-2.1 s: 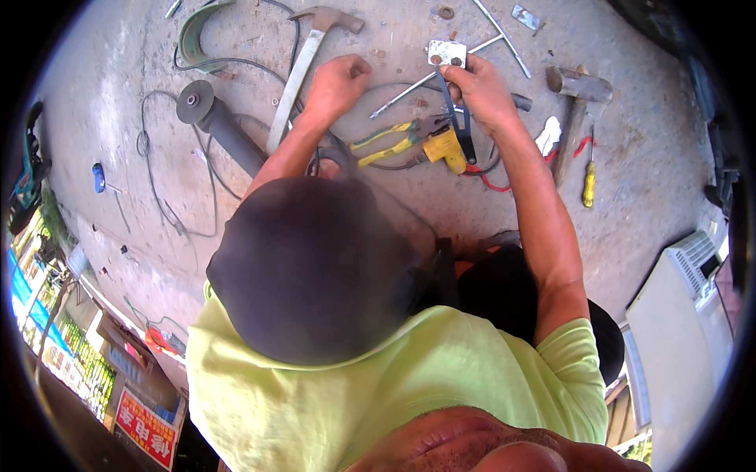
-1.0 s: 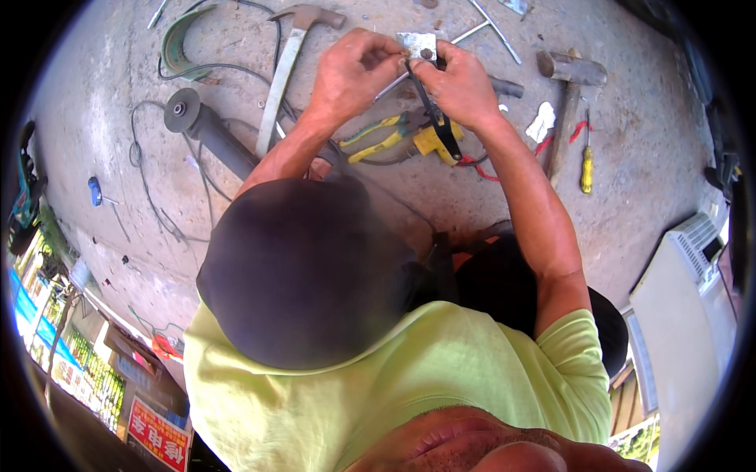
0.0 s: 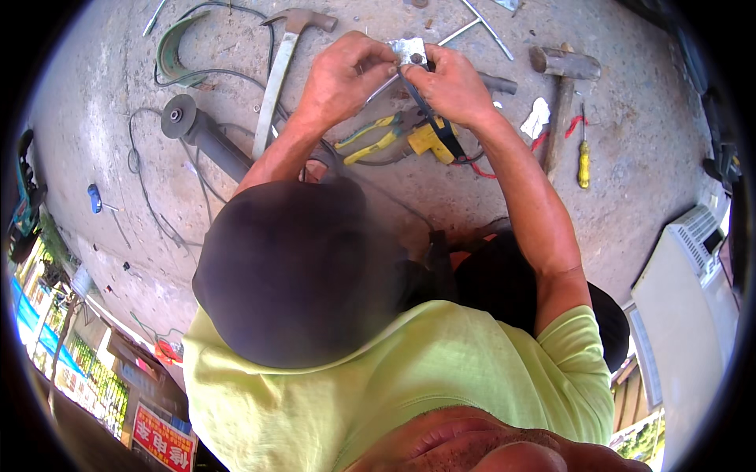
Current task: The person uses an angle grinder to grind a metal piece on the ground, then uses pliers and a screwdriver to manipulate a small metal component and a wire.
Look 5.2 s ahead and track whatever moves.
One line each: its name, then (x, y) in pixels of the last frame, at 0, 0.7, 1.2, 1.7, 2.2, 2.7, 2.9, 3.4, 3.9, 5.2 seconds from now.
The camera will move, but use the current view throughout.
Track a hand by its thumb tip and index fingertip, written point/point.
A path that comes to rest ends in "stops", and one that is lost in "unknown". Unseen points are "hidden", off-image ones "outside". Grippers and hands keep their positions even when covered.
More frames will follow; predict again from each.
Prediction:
left hand: (391, 69)/(389, 58) (392, 75)/(399, 65) (386, 70)/(390, 57) (386, 70)/(382, 59) (389, 71)/(386, 58) (390, 69)/(385, 58) (389, 71)/(385, 57) (383, 65)/(375, 53) (378, 65)/(375, 53) (379, 69)/(380, 58)

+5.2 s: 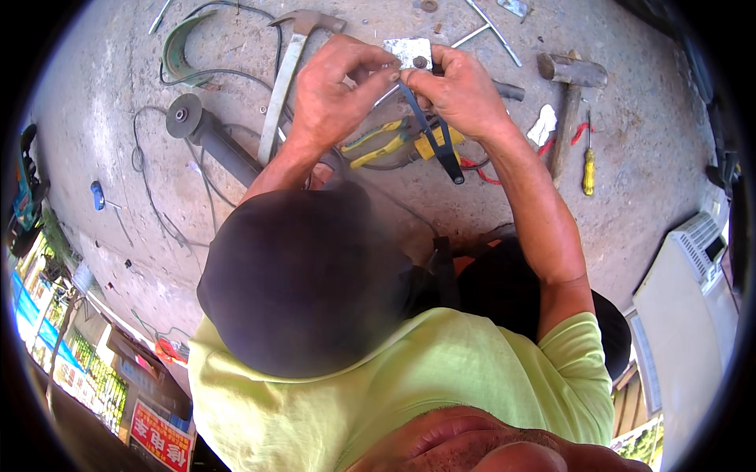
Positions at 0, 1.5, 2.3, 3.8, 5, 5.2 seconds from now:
metal plate with black forked arm: (410, 55) (410, 59) (407, 57) (407, 62) (404, 60) (467, 22)
small rusty bolt: (396, 64) hidden hidden hidden (392, 67) (453, 24)
left hand: (389, 74)/(390, 62) (388, 76)/(394, 65) (387, 78)/(384, 66) (378, 80)/(385, 68) (374, 74)/(373, 59) (359, 74)/(353, 66)
right hand: (403, 74)/(416, 85) (404, 79)/(411, 80) (402, 77)/(408, 78) (402, 80)/(408, 80) (404, 76)/(409, 80) (452, 37)/(453, 43)

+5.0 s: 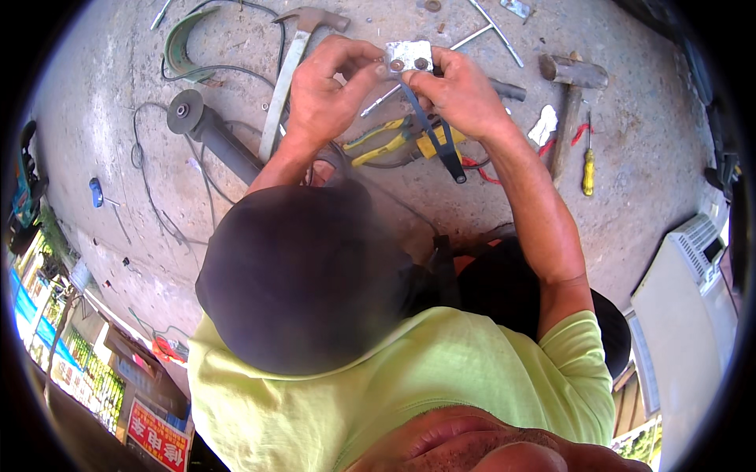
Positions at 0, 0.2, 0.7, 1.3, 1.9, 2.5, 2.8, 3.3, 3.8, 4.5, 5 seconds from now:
metal plate with black forked arm: (409, 58) (472, 22) (437, 37) (431, 37) (407, 46) (361, 64) (340, 64) (326, 69) (336, 70) (329, 66) (355, 74)
small rusty bolt: (397, 65) (458, 24) (425, 40) (418, 41) (393, 50) (366, 56) (353, 59) (332, 66) (340, 70) (336, 62) (337, 46)
left hand: (378, 71)/(378, 57) (362, 72)/(357, 64) (386, 69)/(388, 62) (380, 53)/(379, 52) (377, 50)/(381, 39) (337, 59)/(345, 51) (317, 61)/(327, 53) (307, 65)/(323, 61) (322, 67)/(349, 76) (319, 63)/(337, 68) (337, 67)/(340, 75)
right hand: (409, 74)/(413, 79) (456, 37)/(457, 43) (432, 52)/(430, 54) (425, 52)/(430, 48) (404, 62)/(414, 46) (370, 61)/(365, 56) (349, 62)/(349, 54) (334, 68)/(333, 56) (342, 69)/(344, 62) (340, 68)/(341, 54) (341, 47)/(342, 35)

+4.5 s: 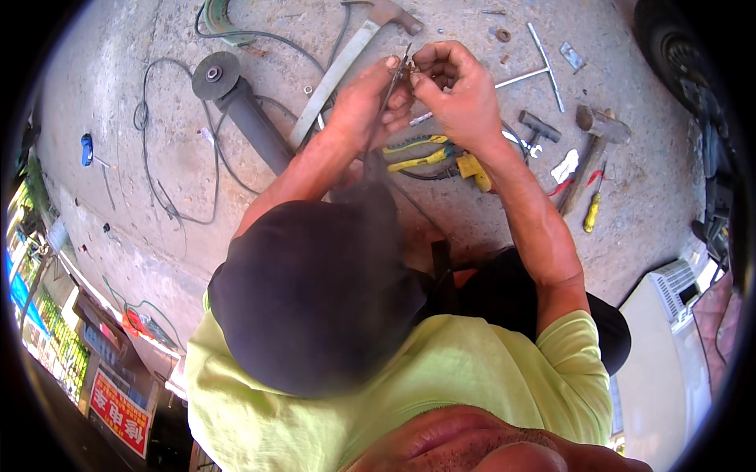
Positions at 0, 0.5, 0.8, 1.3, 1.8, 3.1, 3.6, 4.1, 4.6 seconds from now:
metal plate with black forked arm: (399, 68) (412, 80) stops
small rusty bolt: (412, 67) (428, 55) (426, 60) (422, 67) (424, 71) (420, 62) (490, 33) (503, 31) (438, 62)
left hand: (391, 62)/(407, 73) (398, 69)/(395, 77) (401, 70)/(395, 61) (411, 82)/(418, 50) (411, 87)/(416, 60) (405, 63)/(404, 62) (383, 73)/(393, 55) (383, 57)/(391, 55) (390, 64)/(405, 52)
right hand: (415, 75)/(419, 61) (435, 59)/(433, 45) (437, 61)/(430, 51) (432, 67)/(428, 56) (437, 78)/(428, 57) (432, 66)/(431, 57) (499, 38)/(495, 32) (517, 36)/(512, 29) (446, 69)/(447, 52)

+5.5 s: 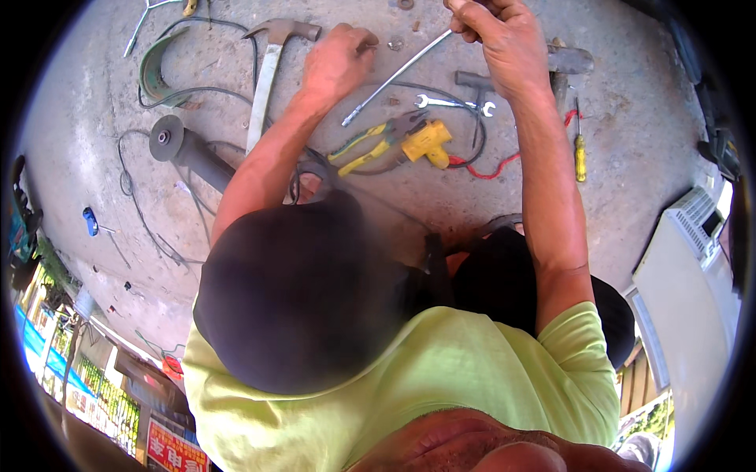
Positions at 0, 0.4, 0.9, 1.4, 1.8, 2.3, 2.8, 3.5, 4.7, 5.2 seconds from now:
small rusty bolt: (396, 26) (426, 16) (398, 35) (371, 49) (364, 52) (363, 54) (364, 56) (362, 57) (370, 70) (369, 77)
small rusty nut: hidden hidden (375, 48) (359, 49) (356, 53) (354, 54) (354, 58) (354, 58) hidden hidden
left hand: (371, 51)/(372, 43) (360, 77)/(362, 68) (366, 57)/(371, 54) (339, 54)/(350, 44) (335, 58)/(347, 47) (336, 58)/(348, 49) (342, 65)/(347, 50) (340, 63)/(347, 50) (353, 82)/(356, 66) (358, 84)/(357, 65)
right hand: (455, 0)/outside (439, 19)/(439, 16) (409, 44)/(410, 28) (380, 63)/(382, 40) (373, 63)/(376, 42) (378, 59)/(377, 48) (375, 63)/(372, 54) (370, 64)/(373, 53) (376, 47)/(363, 74) (370, 62)/(358, 90)

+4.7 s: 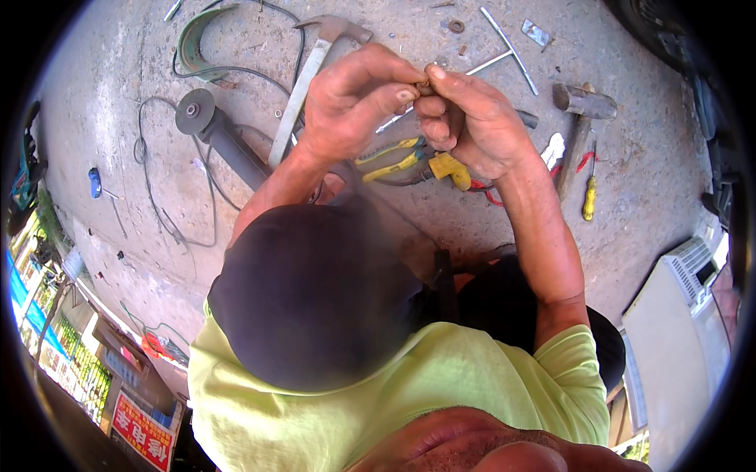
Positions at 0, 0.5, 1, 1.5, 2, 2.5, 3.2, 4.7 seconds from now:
small rusty bolt: (425, 86) (422, 92) (422, 91) (429, 74) (415, 74) (413, 78) (406, 82) (403, 79)
left hand: (407, 94)/(414, 79) (410, 97)/(415, 79) (410, 96)/(416, 79) (401, 79)/(397, 63) (395, 82)/(403, 66) (391, 83)/(399, 67) (386, 83)/(395, 74) (388, 86)/(391, 74)
right hand: (435, 66)/(415, 88) (425, 79)/(407, 102) (423, 78)/(399, 93) (433, 75)/(426, 64) (423, 83)/(427, 71) (421, 86)/(421, 73) (430, 91)/(420, 75) (412, 79)/(406, 98)

